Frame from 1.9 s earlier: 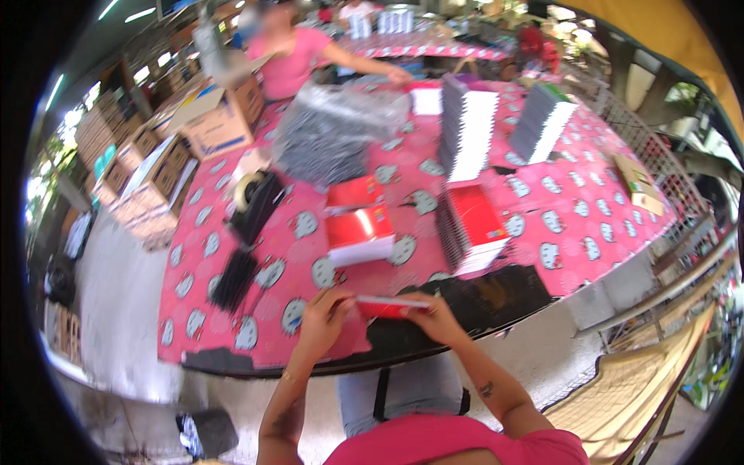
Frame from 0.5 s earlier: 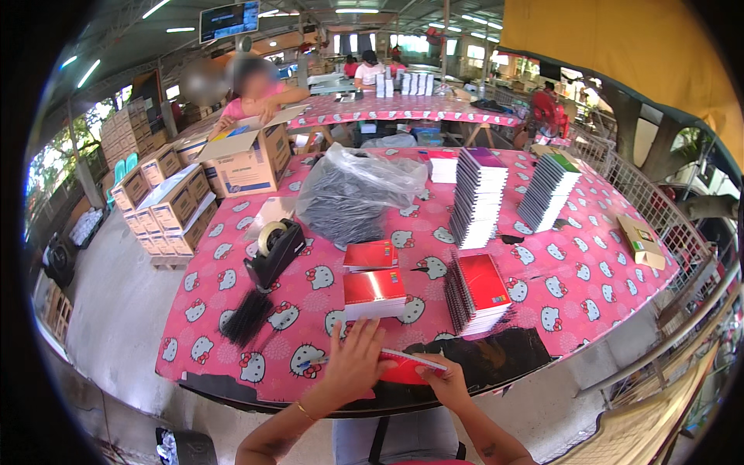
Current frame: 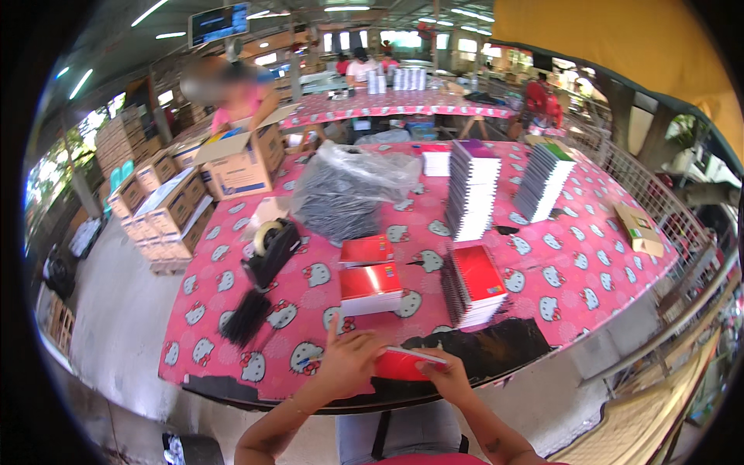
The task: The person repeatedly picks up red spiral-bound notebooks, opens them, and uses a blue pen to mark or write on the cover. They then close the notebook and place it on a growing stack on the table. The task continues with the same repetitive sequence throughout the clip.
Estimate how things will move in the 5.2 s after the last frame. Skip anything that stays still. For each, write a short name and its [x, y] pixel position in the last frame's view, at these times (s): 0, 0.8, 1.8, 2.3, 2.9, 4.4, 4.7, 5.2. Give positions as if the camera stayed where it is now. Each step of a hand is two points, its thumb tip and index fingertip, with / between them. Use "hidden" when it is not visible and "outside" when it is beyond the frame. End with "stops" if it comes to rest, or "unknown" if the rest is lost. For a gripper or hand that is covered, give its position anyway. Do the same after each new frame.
red notebook: [405, 364] [412, 362] [406, 367] [401, 360] [403, 363] [408, 353] [406, 350] [480, 271]
blue-handled pliers: [312, 362] [312, 362] [312, 362] [312, 362] [312, 362] [365, 371] [367, 356] [341, 359]
black spiral coil: hidden [389, 337] [397, 353] [397, 353] [400, 355] [405, 343] [430, 315] [461, 276]
left hand: [381, 356]/[382, 341] [403, 381]/[389, 345] [421, 380]/[402, 335] [435, 385]/[425, 340] [393, 363]/[399, 351] [365, 362]/[380, 361] [376, 364]/[374, 351] [349, 357]/[344, 343]
right hand: [417, 364]/[413, 353] [416, 362]/[412, 349] [406, 367]/[399, 354] [410, 372]/[405, 355] [407, 368]/[404, 353] [396, 348]/[395, 338] [402, 348]/[398, 338] [489, 262]/[497, 256]

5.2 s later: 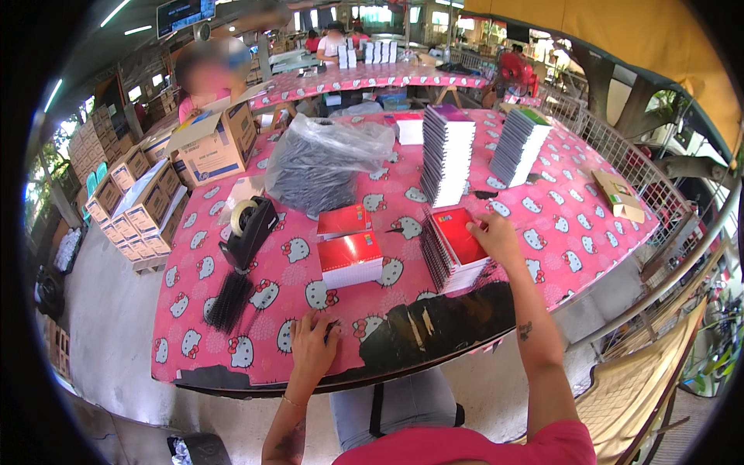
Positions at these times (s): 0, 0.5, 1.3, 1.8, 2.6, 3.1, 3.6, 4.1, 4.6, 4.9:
red notebook: [350, 251] [350, 251] [384, 297] [393, 323] [375, 328] [388, 331] [391, 328] stops
blue-handled pliers: [327, 332] [301, 334] stops
left hand: [335, 331]/[329, 318] [344, 324]/[339, 305] [363, 306]/[370, 287] [270, 299]/[262, 286] [347, 322]/[348, 310] [364, 328]/[363, 322] [367, 329]/[366, 323] stops
right hand: [469, 225]/[477, 219] [435, 250]/[443, 229] [397, 306]/[406, 278] [398, 325]/[398, 316] [388, 333]/[384, 321] [560, 265]/[572, 220] [558, 262]/[573, 218] [556, 259]/[572, 214] [565, 258]/[584, 209] [567, 261]/[590, 209]

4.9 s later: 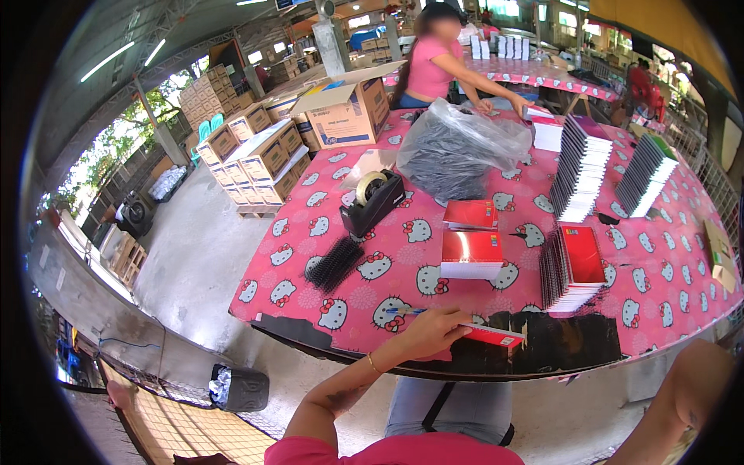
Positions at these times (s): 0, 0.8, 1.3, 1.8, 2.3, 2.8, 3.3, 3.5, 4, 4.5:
red notebook: [489, 335] [486, 332] [485, 333] [485, 331] [484, 331] [485, 334] [483, 337] [476, 339] [478, 348] [485, 345]
black spiral coil: hidden hidden hidden [452, 318] [451, 315] [459, 315] [462, 312] [457, 317] [455, 330] [470, 317]
left hand: [467, 331]/[468, 324] [463, 328]/[469, 318] [462, 329]/[469, 320] [441, 316]/[449, 296] [448, 320]/[450, 314] [458, 324]/[461, 314] [470, 336]/[466, 304] [456, 328]/[461, 315] [456, 339]/[460, 330] [470, 358]/[467, 318]
right hand: [670, 314]/[702, 266] [499, 343]/[516, 312] [487, 340]/[488, 326] [493, 338]/[491, 323] [494, 338]/[491, 325] [493, 339]/[490, 327] [488, 341]/[489, 328] [484, 344]/[483, 331] [487, 351]/[484, 336] [495, 345]/[492, 330]

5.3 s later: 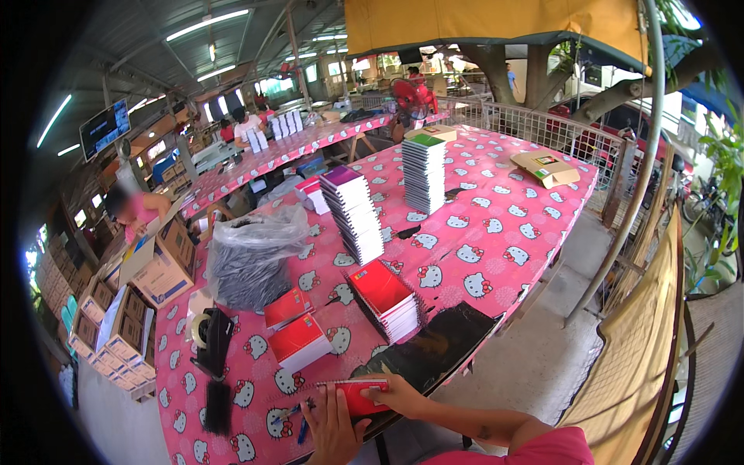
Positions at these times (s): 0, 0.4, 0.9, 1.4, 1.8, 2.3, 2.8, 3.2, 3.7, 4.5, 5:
blue-handled pliers: [298, 417] [298, 417] [298, 417] [298, 417] [298, 417] [298, 417] [298, 417] [298, 417] [298, 417] [298, 417] [313, 408]
left hand: [363, 413]/[334, 387] [372, 409]/[345, 382] [368, 395]/[338, 367] [372, 407]/[343, 382] [371, 403]/[340, 375] [373, 410]/[354, 388] [388, 411]/[355, 385] [370, 404]/[361, 384] [372, 406]/[364, 388] [354, 402]/[352, 388] [318, 412]/[305, 396]

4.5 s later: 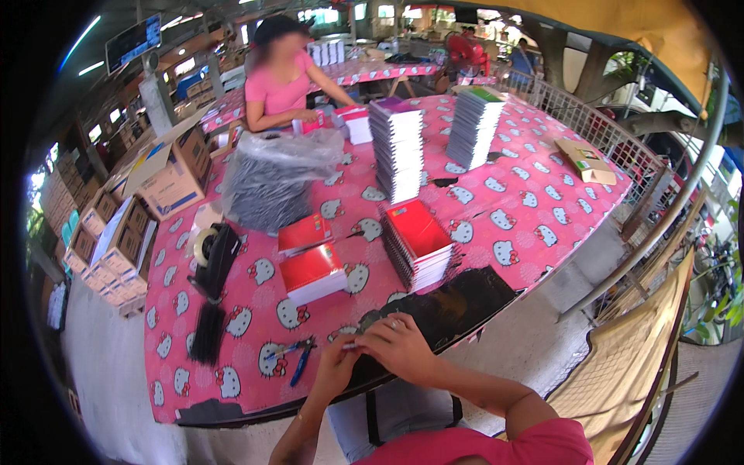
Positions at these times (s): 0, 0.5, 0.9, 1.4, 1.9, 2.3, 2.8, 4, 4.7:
red notebook: [370, 345] [374, 336] [374, 342] [377, 339] [378, 336] [391, 247] [429, 204] [418, 221] [421, 225]
red notebook: [310, 267] [310, 267] [310, 267] [310, 267] [310, 267] [310, 267] [310, 267] [310, 267] [370, 320]
blue-handled pliers: [298, 355] [303, 348] [321, 358] [347, 364] [328, 362] [310, 365] [284, 367] stops
black spiral coil: hidden [369, 327] [370, 329] [371, 331] [374, 329] [388, 282] [408, 214] hidden [403, 232]
left hand: [358, 348]/[359, 333] [316, 353]/[306, 334] [333, 361]/[328, 344] [338, 364]/[356, 356] [338, 368]/[334, 351] [332, 316]/[319, 285] [421, 230]/[413, 216] [392, 200]/[388, 190] [349, 325]/[351, 307]
right hand: [371, 349]/[363, 332] [364, 340]/[361, 326] [361, 346]/[359, 332] [364, 339]/[361, 328] [377, 332]/[375, 321] [405, 248]/[391, 223] [434, 198]/[440, 167] [396, 235]/[411, 233] [374, 321]/[374, 298]

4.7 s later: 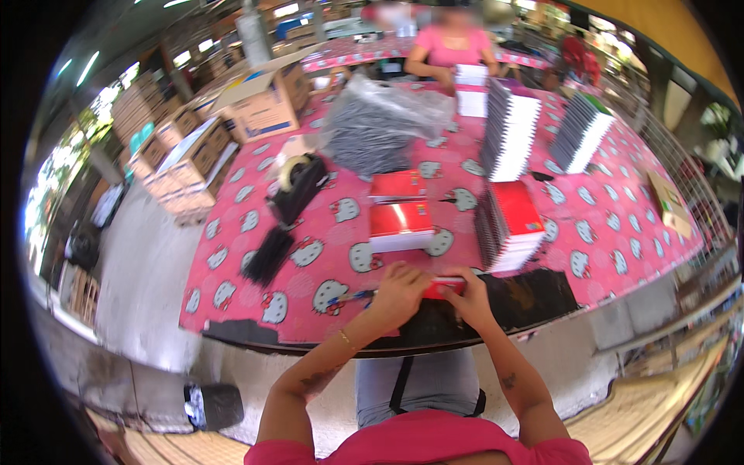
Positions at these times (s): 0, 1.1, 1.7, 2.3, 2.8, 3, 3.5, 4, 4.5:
red notebook: [437, 287] [431, 296] [430, 304] [431, 311] [432, 312] [436, 308] [433, 319] stops
left hand: [417, 286]/[425, 269] [385, 291]/[387, 283] [402, 293]/[399, 285] [398, 299]/[403, 300] [403, 306]/[402, 294] [413, 304]/[407, 276] [424, 311]/[412, 275] [410, 307]/[404, 296] [422, 337]/[408, 298]
right hand: [440, 289]/[448, 267] [437, 301]/[433, 288] [439, 309]/[434, 297] [440, 313]/[433, 302] [443, 315]/[435, 302] [443, 311]/[439, 296] [438, 313]/[433, 302] stops

